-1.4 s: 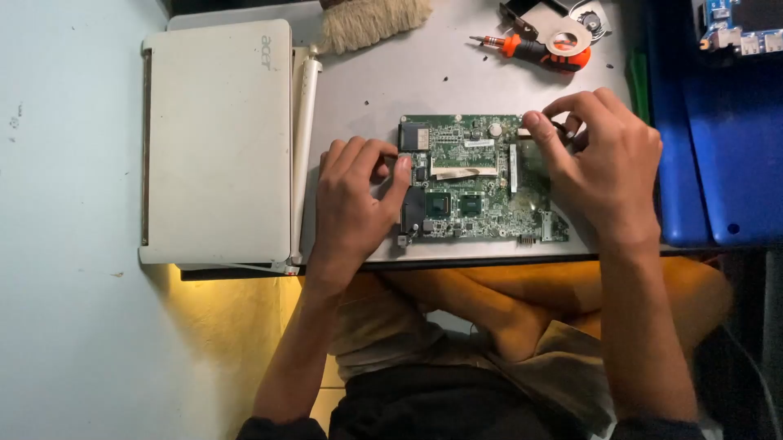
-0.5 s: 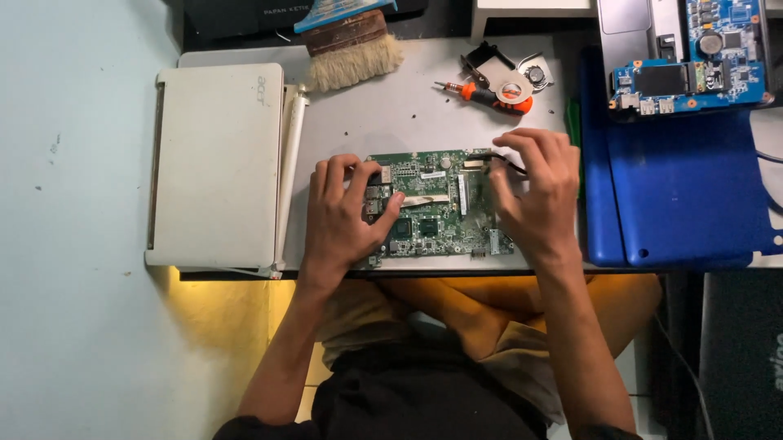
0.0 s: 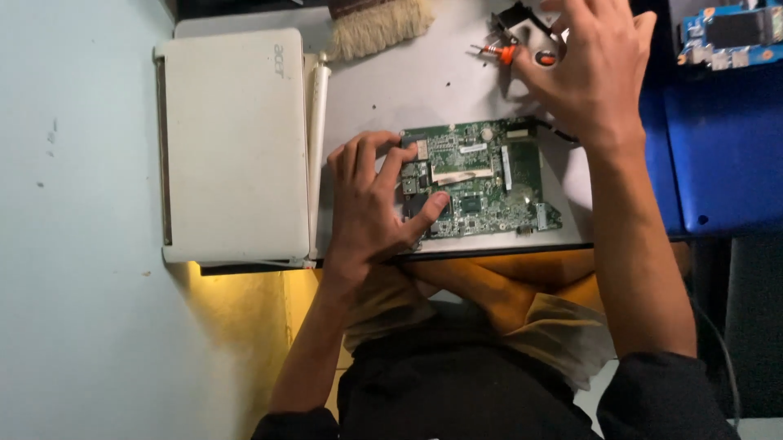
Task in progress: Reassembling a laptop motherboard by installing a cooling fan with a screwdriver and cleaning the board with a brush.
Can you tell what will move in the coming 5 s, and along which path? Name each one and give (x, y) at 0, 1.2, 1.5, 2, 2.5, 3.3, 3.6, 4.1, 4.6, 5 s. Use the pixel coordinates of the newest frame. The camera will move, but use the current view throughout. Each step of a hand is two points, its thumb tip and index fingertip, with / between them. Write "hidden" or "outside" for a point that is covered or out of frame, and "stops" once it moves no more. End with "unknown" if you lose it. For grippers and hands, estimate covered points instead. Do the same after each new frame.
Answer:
green laptop motherboard: (475, 180) (469, 139) (465, 137) (463, 138) (461, 137) (463, 137) (462, 137) (472, 145) (477, 148) (473, 159)
metal heatsink fan housing: (529, 34) (468, 172) (467, 174) (464, 174) (468, 173) (462, 175) stops
orange and black screwdriver: (516, 56) (516, 56) (516, 56) (516, 56) (516, 56) (516, 56) (516, 56) (516, 56) (537, 46) (526, 62)
left hand: (443, 195)/(416, 156) (446, 207)/(429, 150) (443, 202)/(429, 155) (437, 199)/(429, 153) (440, 200)/(434, 153) (437, 198)/(432, 158) (439, 198)/(431, 159) (439, 198)/(430, 158) (443, 205)/(436, 152) (421, 169)/(421, 143)
right hand: (521, 49)/(544, 17) (482, 207)/(455, 153) (480, 203)/(455, 156) (476, 203)/(451, 154) (479, 201)/(456, 154) (474, 199)/(454, 153) (475, 198)/(452, 155) (489, 164)/(470, 128) (539, 55)/(553, 26) (537, 79)/(543, 57)

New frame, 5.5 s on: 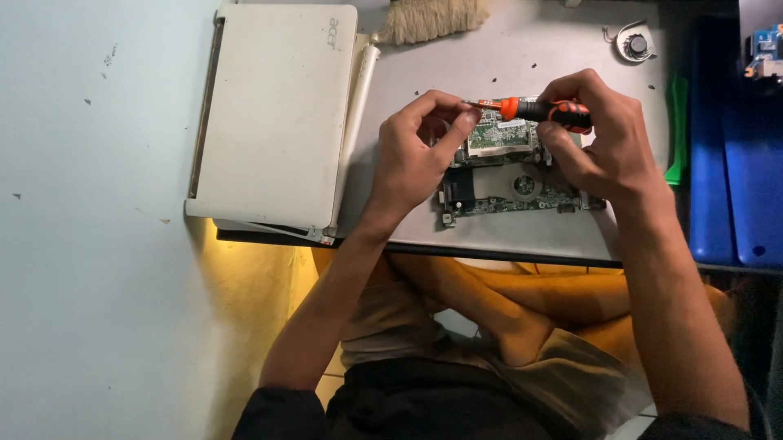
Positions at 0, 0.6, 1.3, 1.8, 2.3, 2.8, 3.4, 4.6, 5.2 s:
green laptop motherboard: (514, 156) (514, 156) (514, 156) (514, 156) (514, 156) (508, 155) (502, 162) (499, 162) (477, 170)
orange and black screwdriver: (533, 111) (539, 120) (538, 124) (545, 126) (552, 134) (518, 139) (452, 129) (454, 133) (471, 108)
left hand: (473, 117)/(471, 119) (477, 125)/(474, 116) (466, 127)/(463, 123) (470, 138)/(466, 131) (451, 160)/(457, 145) (454, 177)/(455, 158) (448, 178)/(446, 160) (430, 161)/(437, 145) (449, 181)/(454, 146)
right hand: (547, 128)/(548, 104) (545, 135)/(543, 114) (550, 141)/(541, 119) (553, 136)/(542, 114) (556, 117)/(562, 120) (537, 125)/(545, 122) (450, 141)/(482, 119) (463, 103)/(506, 99) (446, 131)/(499, 109)

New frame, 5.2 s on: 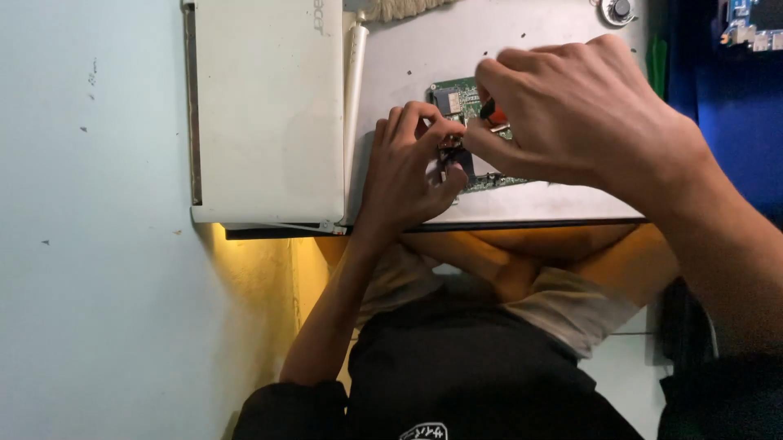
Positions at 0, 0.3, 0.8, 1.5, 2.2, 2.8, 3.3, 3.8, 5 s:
green laptop motherboard: (480, 153) (463, 120) (462, 134) (497, 156) (478, 117) (500, 100) (476, 113) (508, 134) (510, 132)
orange and black screwdriver: (492, 115) (478, 120) (486, 120) (496, 120) (477, 138) (480, 138) (490, 126) (577, 63) (589, 69)
tiny black screw: (486, 53) (486, 53) (486, 53) (486, 53) (486, 53) (486, 53) (486, 53) (486, 53) (515, 43)
left hand: (457, 168)/(461, 135) (475, 192)/(459, 132) (475, 192)/(454, 140) (477, 190)/(457, 141) (476, 190)/(456, 145) (478, 188)/(458, 143) (478, 187)/(457, 140) (488, 173)/(465, 130) (542, 32)/(531, 35)
right hand: (457, 126)/(505, 99) (428, 113)/(516, 104) (471, 122)/(494, 111) (486, 116)/(495, 87) (494, 114)/(504, 109) (483, 139)/(512, 131) (466, 136)/(515, 126) (560, 63)/(575, 53) (572, 69)/(586, 50)

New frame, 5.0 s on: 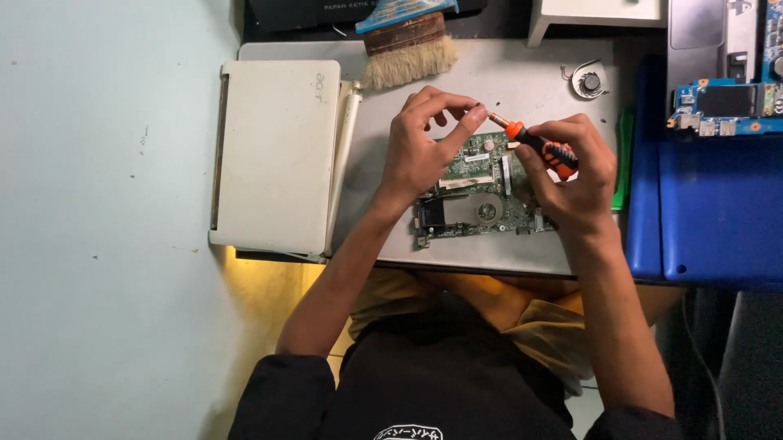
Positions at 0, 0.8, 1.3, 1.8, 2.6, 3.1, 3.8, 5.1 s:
green laptop motherboard: (480, 186) (480, 186) (480, 186) (480, 186) (471, 185) (471, 185) (473, 184) (458, 176)
orange and black screwdriver: (533, 142) (529, 150) (526, 154) (537, 156) (493, 229) (489, 225) (481, 226) (461, 218)
tiny black screw: (482, 110) (473, 133) (473, 143) (479, 160) (457, 222) hidden hidden hidden
left hand: (485, 113)/(481, 112) (465, 133)/(467, 132) (468, 142)/(465, 145) (476, 173)/(473, 162) (459, 234)/(449, 224) (444, 240)/(445, 225) (442, 240)/(446, 225) (458, 240)/(451, 216)
right hand: (520, 140)/(530, 126) (515, 150)/(524, 140) (515, 157)/(522, 146) (529, 157)/(537, 141) (480, 228)/(493, 222) (476, 222)/(487, 210) (465, 225)/(477, 210) (427, 202)/(489, 208)

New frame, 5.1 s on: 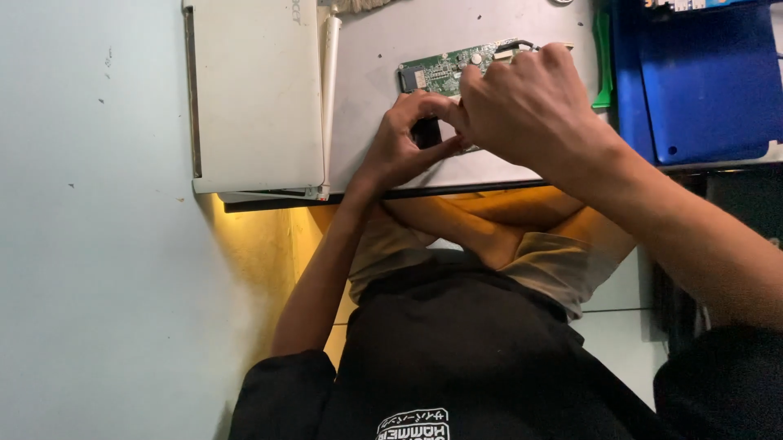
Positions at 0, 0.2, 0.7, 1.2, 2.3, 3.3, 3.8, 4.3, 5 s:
green laptop motherboard: (455, 88) (439, 85) (445, 79) (460, 87) (459, 95) (462, 90) (472, 100) stops
orange and black screwdriver: (471, 113) (468, 111) (458, 98) (469, 112) (475, 117) (523, 81) (546, 64) (538, 36) (536, 38)
left hand: (468, 143)/(458, 120) (461, 133)/(465, 118) (468, 142)/(461, 123) (466, 144)/(464, 116) (446, 151)/(462, 119) (418, 128)/(440, 110) (444, 118)/(438, 97) (439, 107)/(435, 100) (441, 105)/(437, 100)
right hand: (434, 102)/(497, 101) (444, 127)/(455, 77) (435, 114)/(483, 88) (435, 103)/(516, 128) (427, 117)/(515, 118) (461, 123)/(474, 113) (534, 72)/(548, 56) (536, 42)/(544, 29) (534, 43)/(540, 34)

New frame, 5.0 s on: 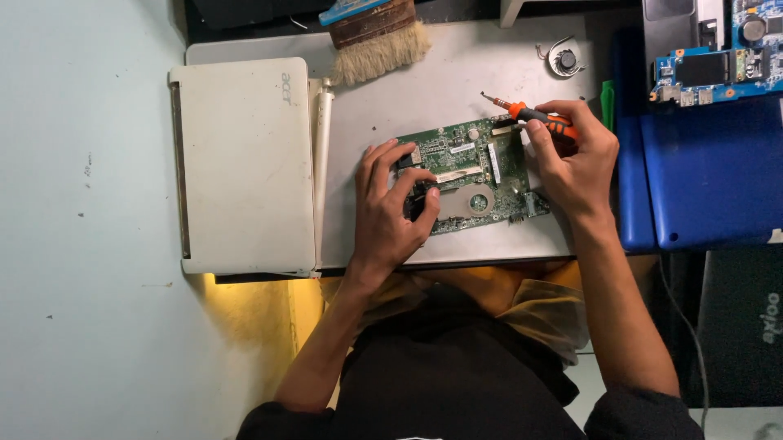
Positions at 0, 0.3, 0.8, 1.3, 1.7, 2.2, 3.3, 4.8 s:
orange and black screwdriver: (533, 117) (523, 144) (520, 156) (519, 161) (519, 162) (519, 162) (529, 171) hidden
tiny black screw: (482, 93) (471, 130) (463, 146) (463, 153) (462, 156) (461, 155) (479, 182) hidden
left hand: (435, 189)/(431, 182) (456, 151)/(449, 142) (463, 152)/(464, 144) (461, 162)/(464, 153) (460, 161)/(462, 154) (460, 162)/(461, 155) (467, 196)/(470, 178) (485, 182)/(486, 165)
right hand: (532, 122)/(538, 113) (521, 148)/(526, 131) (512, 162)/(518, 143) (513, 166)/(516, 148) (513, 164)/(515, 148) (514, 166)/(515, 149) (523, 175)/(530, 159) (477, 164)/(490, 149)

